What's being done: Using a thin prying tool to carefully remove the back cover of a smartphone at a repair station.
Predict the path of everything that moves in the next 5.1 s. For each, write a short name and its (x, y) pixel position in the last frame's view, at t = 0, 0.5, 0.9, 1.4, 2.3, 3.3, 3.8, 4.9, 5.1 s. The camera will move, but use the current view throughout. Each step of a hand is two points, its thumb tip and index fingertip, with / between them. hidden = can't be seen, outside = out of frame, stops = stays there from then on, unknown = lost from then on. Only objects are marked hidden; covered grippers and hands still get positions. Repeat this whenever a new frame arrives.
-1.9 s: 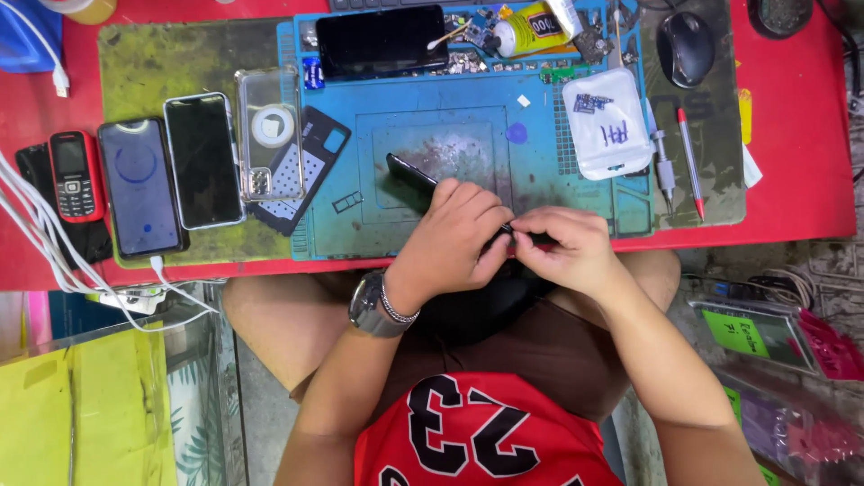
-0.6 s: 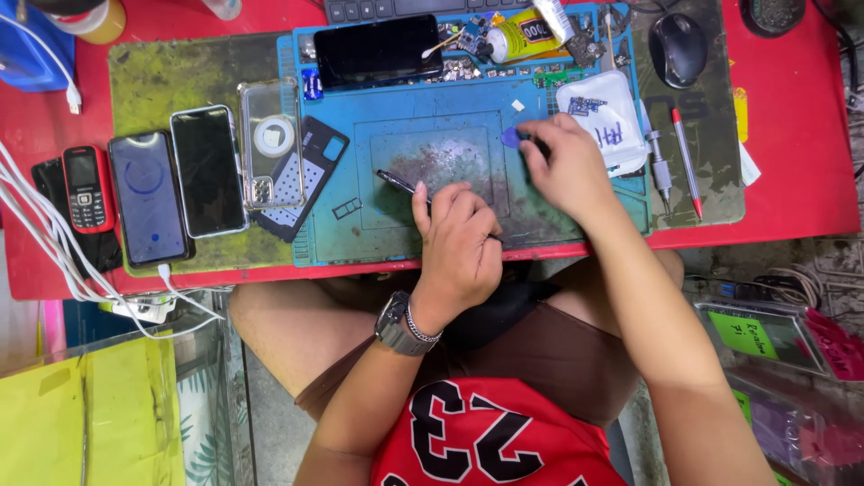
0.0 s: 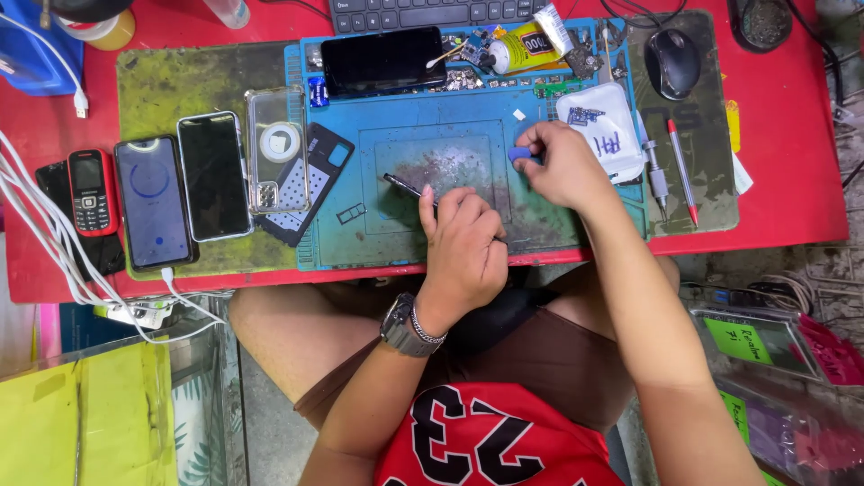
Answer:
black smartphone under repair: (417, 192) (417, 193) (430, 202) (436, 200) (438, 206) (464, 235) (447, 233) (451, 230) (458, 227)
blue prying pick: (520, 154) (558, 185) (518, 245) hidden hidden (529, 231) (492, 220) (391, 224) (409, 221)
left hand: (492, 243)/(496, 243) (490, 245)/(494, 244) (489, 247)/(496, 244) (492, 244)/(499, 241) (485, 246)/(499, 241) (456, 243)/(449, 228) (446, 236)/(437, 224) (433, 234)/(423, 238) (429, 232)/(413, 241)
right hand: (520, 164)/(526, 148) (551, 190)/(548, 178) (512, 250)/(519, 239) (509, 250)/(510, 248) (496, 255)/(498, 246) (530, 231)/(523, 227) (497, 219)/(493, 215) (402, 221)/(396, 218) (395, 218)/(387, 215)

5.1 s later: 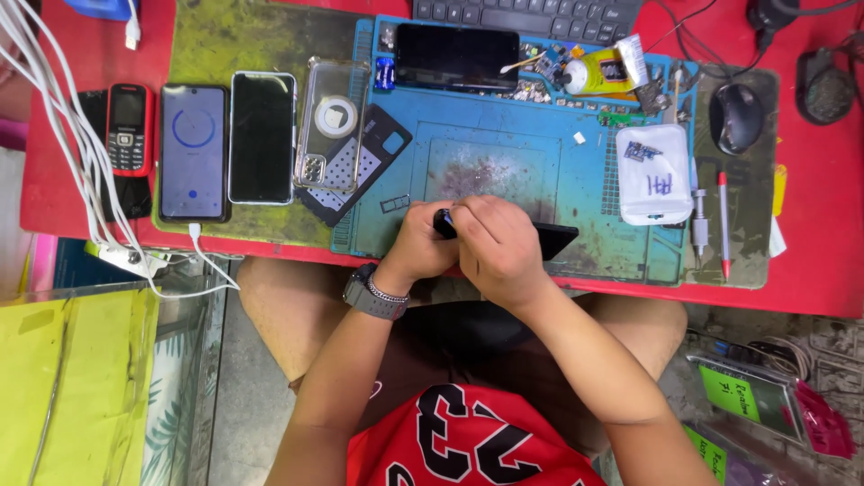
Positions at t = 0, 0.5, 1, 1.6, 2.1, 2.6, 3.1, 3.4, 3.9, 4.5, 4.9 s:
black smartphone under repair: (513, 235) (524, 223) (536, 213) (543, 233) (548, 235) (538, 233) (551, 243) (563, 229) (580, 193) (567, 199) (585, 206)
blue prying pick: (483, 223) (546, 222) (569, 219) (578, 234) (587, 232) (571, 233) (565, 249) (604, 233) (630, 210) (610, 207) (608, 209)
left hand: (475, 232)/(458, 238) (503, 238)/(505, 228) (522, 229)/(517, 215) (521, 244)/(522, 228) (522, 245)/(523, 228) (513, 248)/(520, 227) (532, 256)/(540, 239) (554, 237)/(561, 212) (578, 194)/(587, 184) (587, 200)/(595, 192) (588, 208)/(609, 200)
right hand: (460, 215)/(452, 210) (545, 221)/(541, 210) (569, 215)/(558, 211) (575, 230)/(568, 220) (590, 230)/(574, 225) (570, 228)/(563, 222) (583, 249)/(562, 239) (615, 228)/(603, 223) (626, 203)/(622, 197) (608, 199)/(610, 191) (620, 208)/(605, 195)

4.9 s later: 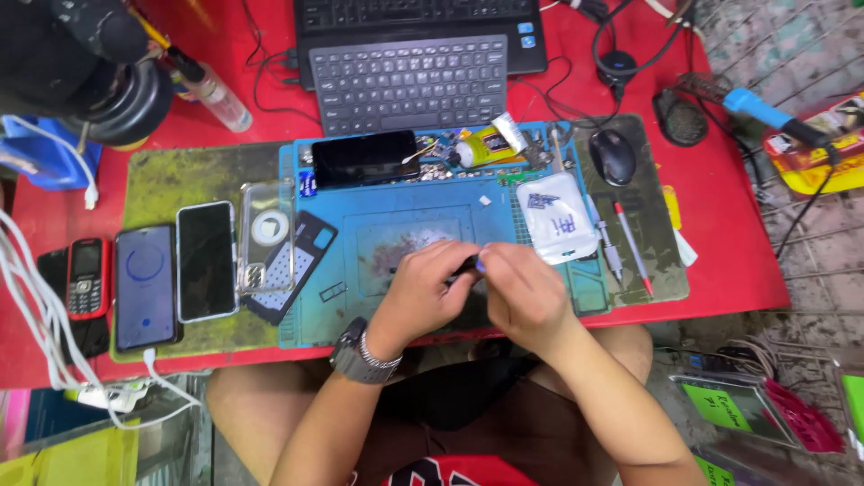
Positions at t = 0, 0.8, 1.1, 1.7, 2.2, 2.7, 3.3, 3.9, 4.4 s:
black smartphone under repair: (466, 267) (448, 276) (442, 276) (419, 282) (406, 283) (423, 283) (434, 287) (417, 270) (461, 258)
blue prying pick: (481, 266) (507, 273) (501, 271) (457, 270) (411, 280) (365, 285) (453, 311) (525, 265) (525, 265)
left hand: (475, 266)/(488, 257) (424, 273)/(422, 264) (423, 288)/(417, 272) (419, 287)/(410, 275) (422, 288)/(414, 278) (410, 292)/(399, 299) (439, 302)/(445, 283) (387, 287)/(381, 273) (448, 300)/(426, 249)
right hand: (487, 264)/(474, 255) (509, 269)/(502, 268) (502, 266)/(496, 266) (456, 269)/(448, 266) (405, 277)/(403, 274) (366, 279)/(359, 281) (462, 294)/(436, 300) (476, 297)/(485, 262) (450, 288)/(458, 242)

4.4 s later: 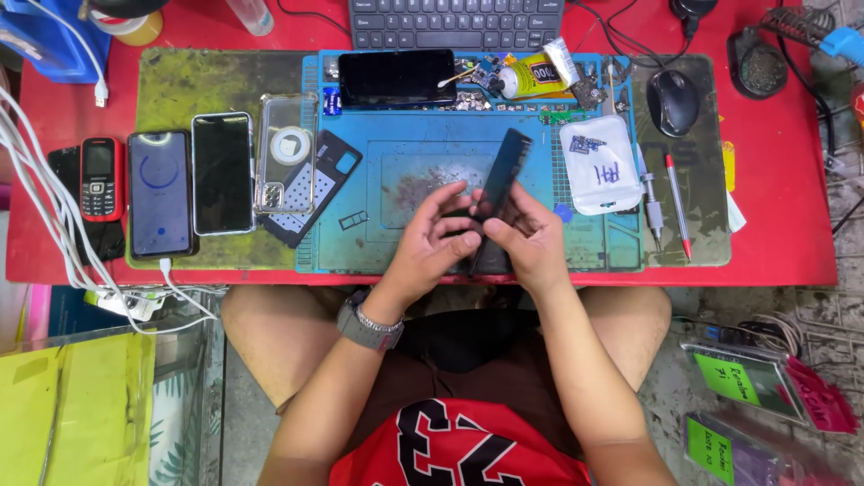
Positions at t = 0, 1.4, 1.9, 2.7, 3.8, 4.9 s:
black smartphone under repair: (498, 196) (461, 192) (459, 189) (434, 181) (434, 189) (445, 192)
left hand: (481, 237)/(461, 183) (466, 233)/(447, 174) (464, 225)/(446, 173) (441, 206)/(418, 169) (452, 215)/(423, 169) (473, 234)/(432, 174)
right hand: (483, 227)/(496, 178) (463, 217)/(470, 179) (459, 210)/(469, 174) (462, 249)/(469, 188) (478, 251)/(460, 219) (491, 247)/(475, 228)

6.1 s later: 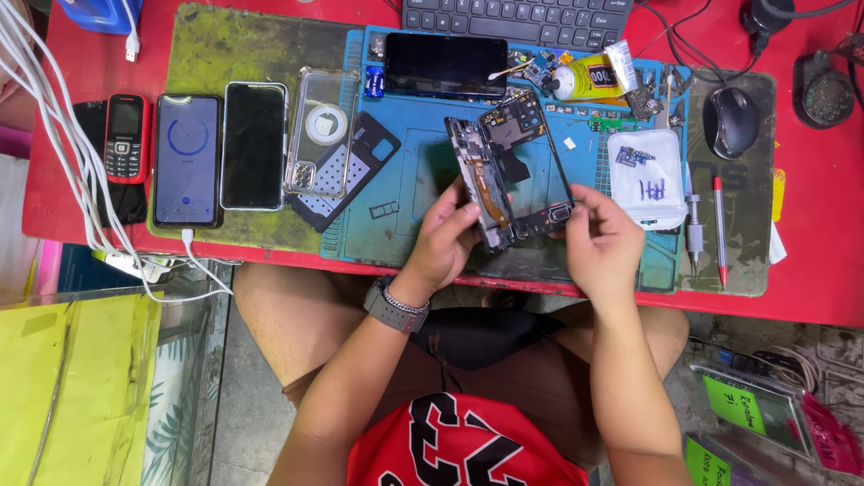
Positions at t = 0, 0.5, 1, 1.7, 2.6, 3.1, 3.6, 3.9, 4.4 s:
black smartphone under repair: (479, 185) (474, 187) (476, 198) (468, 194) (480, 197) (505, 188) stops
black phone rear frame: (528, 162) (607, 131) (543, 151) (531, 136) (542, 146) stops
left hand: (480, 205)/(482, 172) (465, 194)/(485, 170) (461, 200)/(472, 187) (454, 200)/(462, 184) (458, 203)/(476, 186) (471, 205)/(482, 182) (475, 214)/(486, 199) stops
right hand: (583, 214)/(573, 191) (669, 159)/(662, 148) (608, 132)/(598, 122) (552, 163)/(529, 129) (542, 184)/(531, 164) (523, 235)/(517, 216) (519, 233)/(512, 217) stops

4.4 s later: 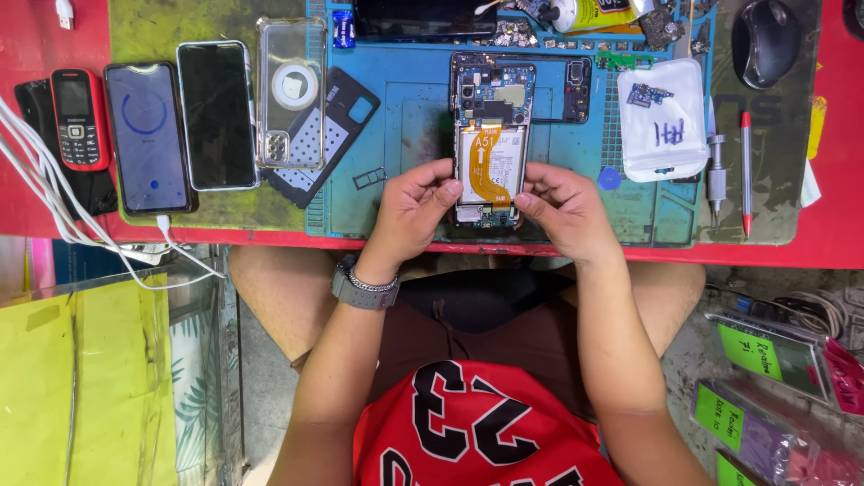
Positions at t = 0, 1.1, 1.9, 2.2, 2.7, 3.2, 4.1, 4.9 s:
black smartphone under repair: (493, 147) (473, 187) (467, 180) (469, 163) (460, 167) stops
black phone rear frame: (540, 88) (540, 88) (553, 98) (569, 89) (558, 104) stops
white plastic spare-part pouch: (663, 120) (663, 120) (663, 120) (663, 120) (671, 120) (704, 127) (538, 275) (559, 294)
left hand: (461, 178)/(472, 160) (455, 217)/(460, 198) (443, 205)/(454, 184) (442, 192)/(438, 172) (451, 233)/(436, 181) (447, 233)/(440, 191) (483, 274)/(469, 271) (544, 341)/(550, 328)
right hand: (513, 196)/(505, 174) (539, 186)/(537, 169) (566, 134)/(567, 136) (561, 140)/(560, 139) (649, 141)/(728, 111) (715, 143)/(735, 145) (587, 293)/(585, 292) (550, 341)/(561, 346)

